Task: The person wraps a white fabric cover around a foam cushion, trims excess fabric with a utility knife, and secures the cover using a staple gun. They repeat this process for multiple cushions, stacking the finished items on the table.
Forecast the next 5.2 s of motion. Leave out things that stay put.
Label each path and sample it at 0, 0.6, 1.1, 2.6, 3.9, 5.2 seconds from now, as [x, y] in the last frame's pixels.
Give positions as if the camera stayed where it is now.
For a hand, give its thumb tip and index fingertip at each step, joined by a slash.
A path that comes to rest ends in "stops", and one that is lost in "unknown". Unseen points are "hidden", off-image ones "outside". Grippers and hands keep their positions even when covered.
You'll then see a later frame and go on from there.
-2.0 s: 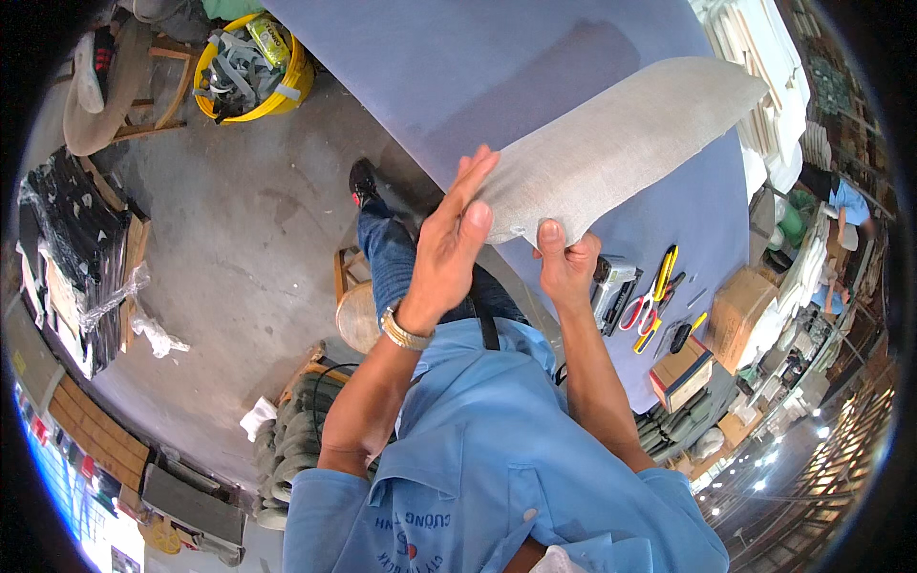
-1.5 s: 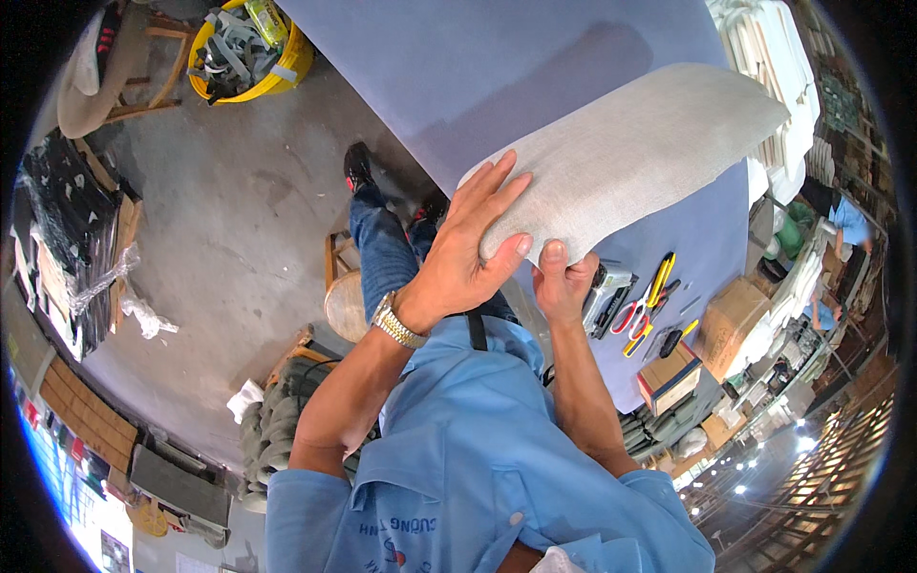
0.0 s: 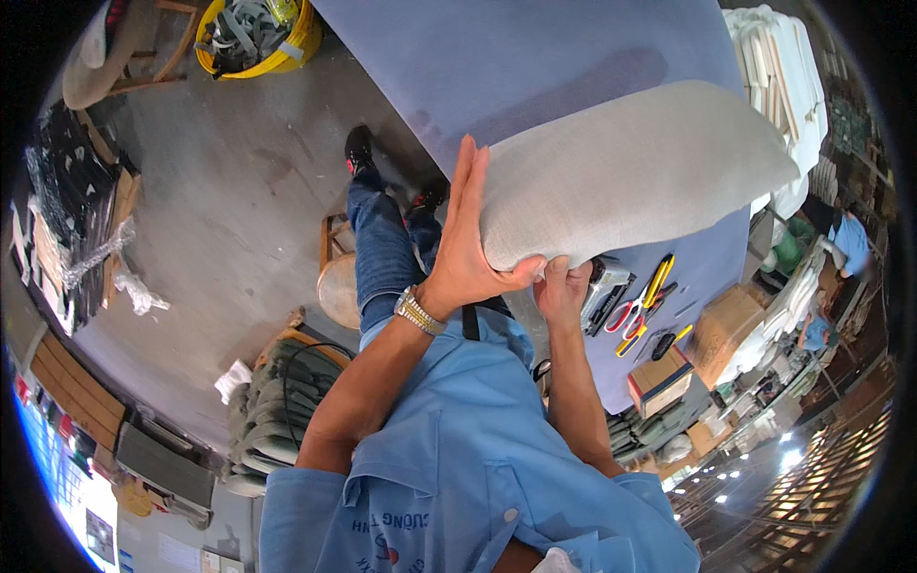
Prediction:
light grey fabric-covered cushion: [628, 169] [642, 157] [642, 150] [652, 160] [650, 147] [647, 145]
silver pneumatic staple gun: [606, 289] [606, 289] [606, 289] [597, 307] [566, 288] [550, 298]
left hand: [542, 265]/[480, 148] [535, 244]/[533, 168] [529, 231]/[529, 159] [527, 241]/[557, 177] [489, 224]/[546, 160] [475, 223]/[549, 163]
right hand: [552, 260]/[545, 235] [553, 236]/[523, 227] [540, 224]/[508, 217] [556, 337]/[574, 307] [523, 318]/[546, 276] [516, 316]/[535, 281]

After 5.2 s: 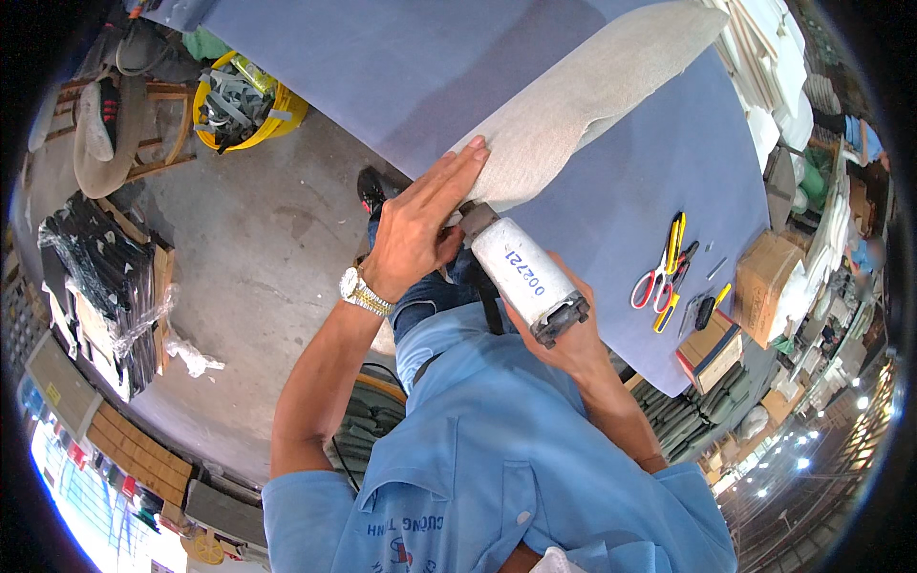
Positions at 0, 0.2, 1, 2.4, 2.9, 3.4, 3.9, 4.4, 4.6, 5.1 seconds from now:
light grey fabric-covered cushion: [580, 100] [580, 98] [577, 103] [706, 141] [667, 66] [506, 11] [504, 32] [529, 18] [516, 48] [631, 47]
silver pneumatic staple gun: [521, 272] [518, 270] [532, 266] [624, 237] stops
left hand: [451, 223]/[485, 148] [452, 222]/[481, 149] [472, 230]/[457, 150] outside outside [350, 37]/[343, 20] [358, 80]/[349, 44] [345, 41]/[341, 22] outside outside
right hand: [503, 300]/[512, 261] [501, 299]/[509, 260] [511, 302]/[520, 260] [567, 195]/[588, 191] [536, 252]/[545, 248] [575, 128]/[580, 121] [634, 84]/[638, 78] [686, 49]/[683, 38] [670, 84]/[673, 72] [711, 218]/[726, 199]

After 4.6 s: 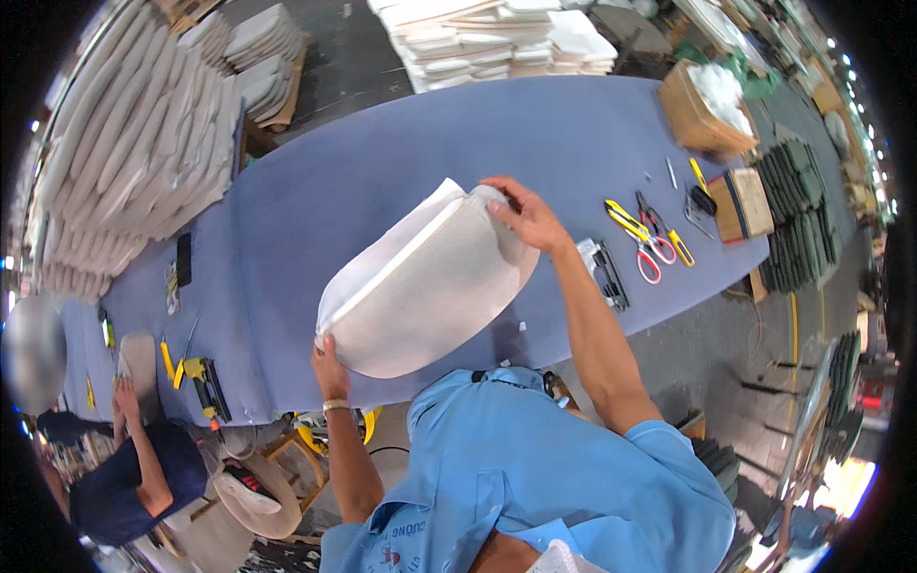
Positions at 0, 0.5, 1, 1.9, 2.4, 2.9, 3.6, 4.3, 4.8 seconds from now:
light grey fabric-covered cushion: [427, 284] [450, 252] [449, 235] [420, 291] [424, 286] [436, 286] [458, 279] [436, 274] [448, 275]
silver pneumatic staple gun: [600, 271] [600, 271] [600, 271] [600, 271] [600, 271] [600, 271] [594, 232] [506, 337] [509, 356]
left hand: [329, 336]/[331, 333] [290, 212]/[297, 203] [437, 284]/[426, 261] [478, 383]/[439, 376] [469, 372]/[431, 368] [470, 380]/[432, 370] [495, 366]/[458, 355] [492, 368]/[452, 361] [486, 378]/[450, 364]
right hand: [489, 206]/[483, 189] [568, 273]/[573, 232] [496, 299]/[509, 291] [463, 341]/[456, 336] [464, 346]/[458, 343] [584, 269]/[584, 260] [592, 232]/[583, 209] [523, 345]/[511, 336] [528, 365]/[507, 354]

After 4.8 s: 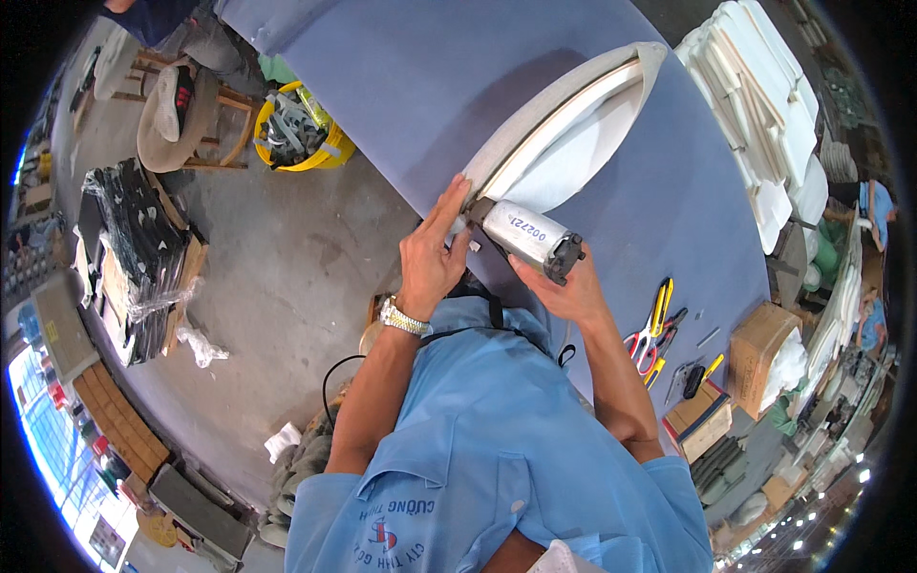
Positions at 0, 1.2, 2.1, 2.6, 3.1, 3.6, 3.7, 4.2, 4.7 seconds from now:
light grey fabric-covered cushion: [566, 132] [557, 134] [526, 195] [521, 209] [534, 202] [638, 169] [716, 221] [626, 74] [634, 107]
silver pneumatic staple gun: [526, 236] [558, 257] [612, 292] stops
left hand: [463, 232]/[465, 179] [469, 225]/[447, 173] [426, 258]/[414, 208] [467, 224]/[450, 184] [406, 203]/[414, 191] [431, 114]/[448, 104] [490, 91]/[471, 57] outside outside
right hand: [511, 268]/[511, 238] [536, 287]/[545, 264] [653, 192]/[660, 183] [629, 195]/[607, 191] [651, 202]/[645, 197] [764, 312]/[773, 260] [749, 288]/[757, 234] [628, 191]/[645, 112] [740, 196]/[758, 147]

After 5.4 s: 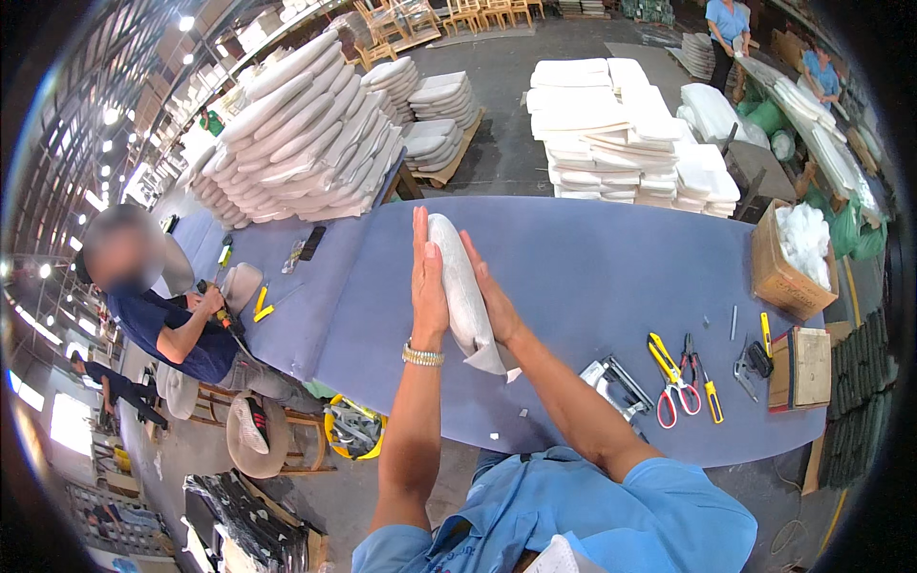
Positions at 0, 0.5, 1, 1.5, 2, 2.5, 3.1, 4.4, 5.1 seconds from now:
light grey fabric-covered cushion: [464, 294] [528, 377] [513, 351] [517, 358] [524, 361] [475, 331] [474, 336] [465, 334] [491, 404]
left hand: [416, 251]/[418, 214] [462, 340]/[473, 317] [481, 341]/[474, 319] [494, 345]/[484, 327] [516, 342]/[504, 319] [451, 284]/[435, 262] [445, 285]/[430, 287] [381, 335]/[380, 341] [410, 480]/[413, 469]
right hand: [480, 259]/[460, 235] [525, 342]/[507, 322] [522, 340]/[518, 323] [489, 322]/[500, 296] [490, 283]/[507, 252] [481, 324]/[445, 272] [458, 255]/[461, 278] [503, 261]/[502, 273] [528, 321]/[522, 333]

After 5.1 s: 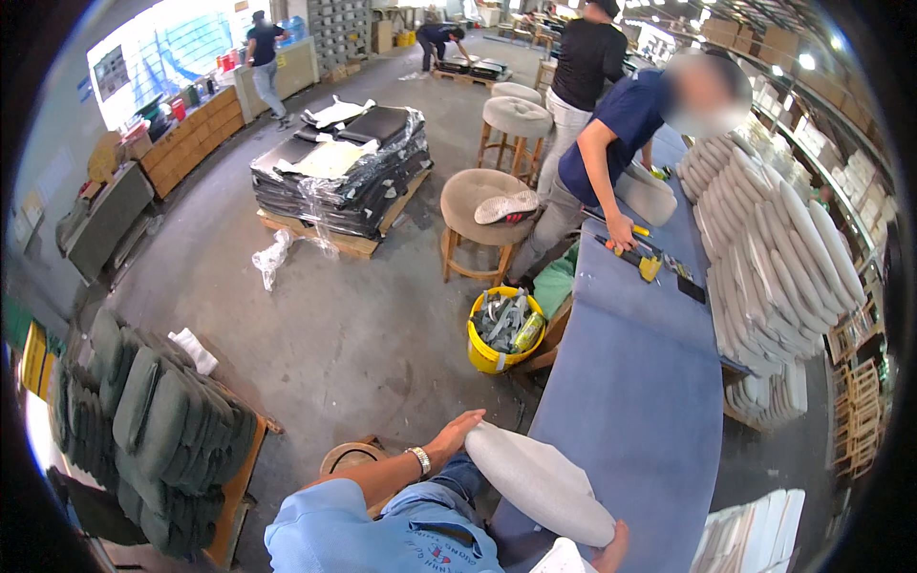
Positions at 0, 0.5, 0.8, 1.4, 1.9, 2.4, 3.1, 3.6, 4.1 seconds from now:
light grey fabric-covered cushion: [539, 481] [521, 488] [562, 480] [790, 537] [692, 393] [692, 393] [692, 393] [692, 393] [700, 374]
left hand: [478, 414]/[485, 411] [464, 419]/[471, 428] [550, 385]/[568, 388] [611, 461]/[610, 442] [568, 387]/[573, 365] [566, 384]/[569, 364] [573, 443]/[568, 445] [632, 380]/[622, 389] [660, 363]/[654, 370]
right hand: [620, 521]/[607, 514] [567, 570]/[582, 558] outside/[557, 564] outside/[705, 572] [587, 424]/[590, 414] [582, 572]/[582, 569] [551, 512]/[549, 505] [567, 496]/[563, 495] [542, 499]/[537, 500]

